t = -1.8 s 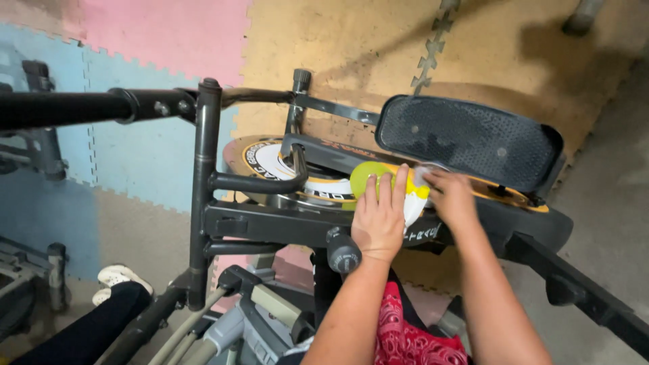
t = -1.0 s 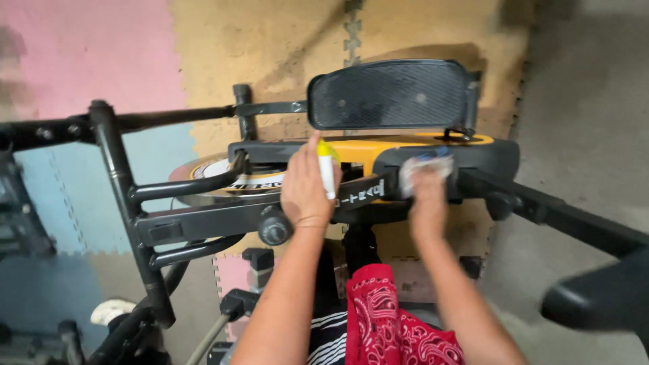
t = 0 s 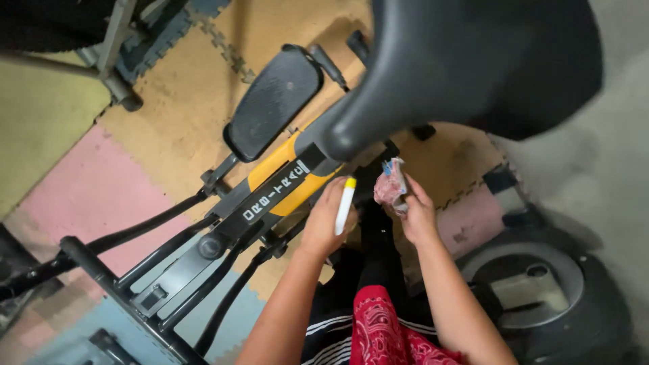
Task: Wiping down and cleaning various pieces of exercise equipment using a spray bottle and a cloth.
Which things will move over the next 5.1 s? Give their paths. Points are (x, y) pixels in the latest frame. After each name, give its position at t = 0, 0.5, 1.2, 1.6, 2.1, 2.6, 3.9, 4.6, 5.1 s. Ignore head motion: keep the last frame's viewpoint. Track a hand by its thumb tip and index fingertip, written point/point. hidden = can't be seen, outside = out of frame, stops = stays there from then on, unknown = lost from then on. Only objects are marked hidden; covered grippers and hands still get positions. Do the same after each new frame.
yellow-green spray bottle with white trigger head: (343, 208) (379, 185) (391, 164) (397, 153) (403, 148) (395, 151) (390, 270) (300, 362) (327, 300)
crumpled whitish cleaning cloth: (390, 186) (416, 190) (402, 76) (385, 87) (396, 67) (394, 80) (505, 181) (523, 48) (403, 50)
left hand: (351, 209)/(348, 181) (391, 164)/(376, 157) (386, 165)/(384, 147) (399, 151)/(392, 127) (406, 147)/(396, 128) (399, 147)/(380, 123) (404, 278)/(406, 236) (316, 359)/(307, 325) (344, 300)/(329, 254)
right hand: (404, 191)/(401, 174) (425, 199)/(424, 183) (399, 98)/(399, 77) (388, 111)/(375, 95) (393, 89)/(386, 71) (396, 83)/(391, 78) (523, 212)/(511, 186) (515, 100)/(501, 47) (417, 91)/(384, 52)

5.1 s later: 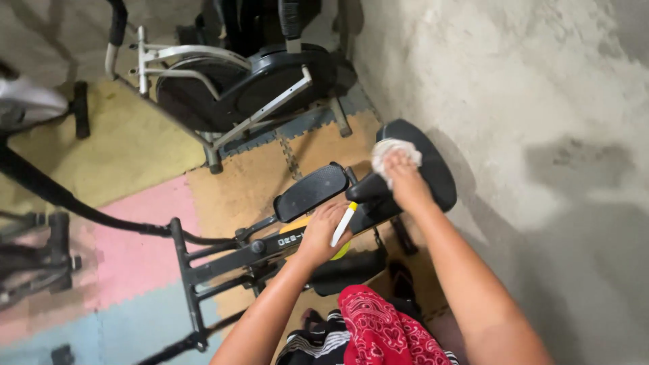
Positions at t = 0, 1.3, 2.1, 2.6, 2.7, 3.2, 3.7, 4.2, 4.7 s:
yellow-green spray bottle with white trigger head: (342, 231) (398, 222) (376, 230) (372, 226) (372, 225) (373, 227) (375, 226) (387, 265) (384, 298)
crumpled whitish cleaning cloth: (394, 158) (376, 163) (413, 177) (437, 160) (434, 158) (441, 175) (375, 160) (388, 230) (385, 271)
left hand: (348, 234)/(349, 209) (404, 220)/(396, 201) (387, 230)/(383, 207) (380, 228)/(376, 213) (380, 227)/(375, 213) (384, 226)/(377, 212) (385, 221)/(377, 208) (395, 264)/(375, 248) (399, 284)/(389, 279)
right hand: (398, 176)/(387, 157) (386, 172)/(366, 169) (429, 204)/(403, 189) (441, 183)/(427, 160) (440, 184)/(429, 156) (451, 201)/(435, 175) (386, 177)/(364, 167) (405, 222)/(382, 213) (391, 266)/(372, 266)

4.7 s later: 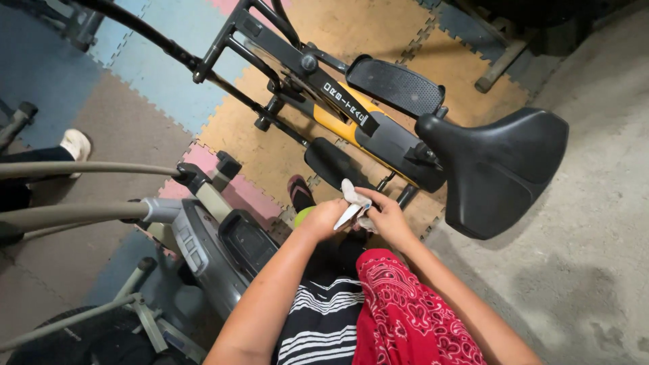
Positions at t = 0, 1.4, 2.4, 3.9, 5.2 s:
yellow-green spray bottle with white trigger head: (333, 217) (221, 65) (222, 66) (215, 109) (222, 83)
crumpled whitish cleaning cloth: (358, 206) (284, 48) outside (249, 66) (274, 36)
left hand: (353, 224)/(353, 213) (227, 64)/(231, 44) (230, 65)/(228, 46) (224, 110)/(220, 88) (229, 80)/(224, 58)
right hand: (366, 208)/(354, 191) (271, 66)/(276, 41) (263, 18)/outside (248, 80)/(245, 76) (270, 61)/(266, 35)

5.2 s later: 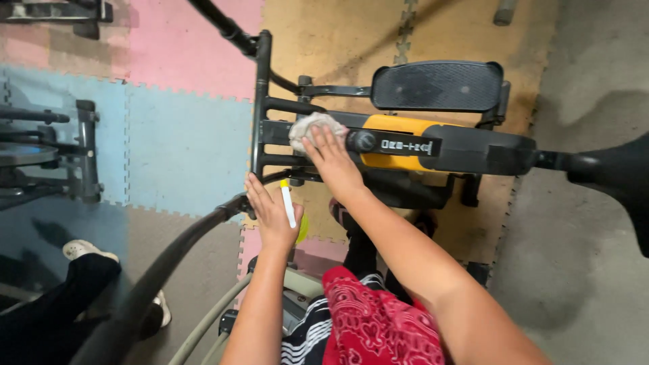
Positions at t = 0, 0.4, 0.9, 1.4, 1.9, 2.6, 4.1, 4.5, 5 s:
yellow-green spray bottle with white trigger head: (292, 213) (359, 230) (425, 249) (414, 248) (373, 226) (369, 228) (386, 234) stops
crumpled whitish cleaning cloth: (315, 132) (373, 209) (449, 223) (440, 204) (404, 164) (354, 160) (415, 193) (388, 182) (444, 193)
left hand: (295, 205)/(279, 187) (361, 235)/(365, 208) (440, 250)/(441, 232) (425, 253)/(425, 231) (383, 227)/(377, 207) (377, 231)/(371, 213) (392, 236)/(388, 220) stops
right hand: (323, 159)/(307, 137) (388, 208)/(378, 182) (461, 239)/(452, 224) (460, 217)/(440, 204) (410, 183)/(397, 168) (366, 175)/(353, 165) (423, 211)/(411, 201) (398, 202)/(389, 183) (450, 207)/(442, 198)

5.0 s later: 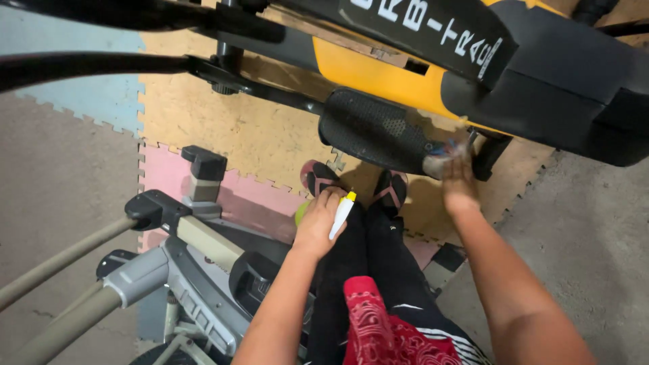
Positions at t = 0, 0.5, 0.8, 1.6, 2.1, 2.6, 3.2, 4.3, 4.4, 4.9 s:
yellow-green spray bottle with white trigger head: (332, 215) (320, 220) (336, 265) hidden hidden hidden hidden hidden hidden hidden
crumpled whitish cleaning cloth: (448, 152) (308, 157) (378, 217) hidden hidden hidden hidden hidden hidden hidden
left hand: (343, 224)/(344, 194) (331, 224)/(324, 193) (360, 269)/(359, 244) unknown
right hand: (450, 176)/(443, 159) (321, 164)/(312, 144) (397, 240)/(383, 236) unknown

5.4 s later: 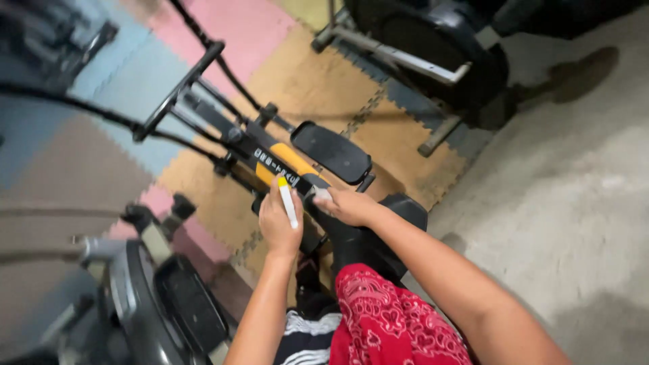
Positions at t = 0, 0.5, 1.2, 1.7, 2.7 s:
yellow-green spray bottle with white trigger head: (288, 205) (305, 204) (309, 224) (316, 219) (317, 217)
crumpled whitish cleaning cloth: (323, 195) (325, 197) (312, 205) (328, 189) (335, 199)
left hand: (294, 192)/(277, 174) (307, 188)/(289, 178) (312, 212)/(300, 201) (318, 208)/(303, 195) (325, 208)/(309, 194)
right hand: (316, 204)/(326, 197) (326, 208)/(327, 191) (317, 213)/(310, 197) (340, 205)/(320, 196) (351, 226)/(327, 212)

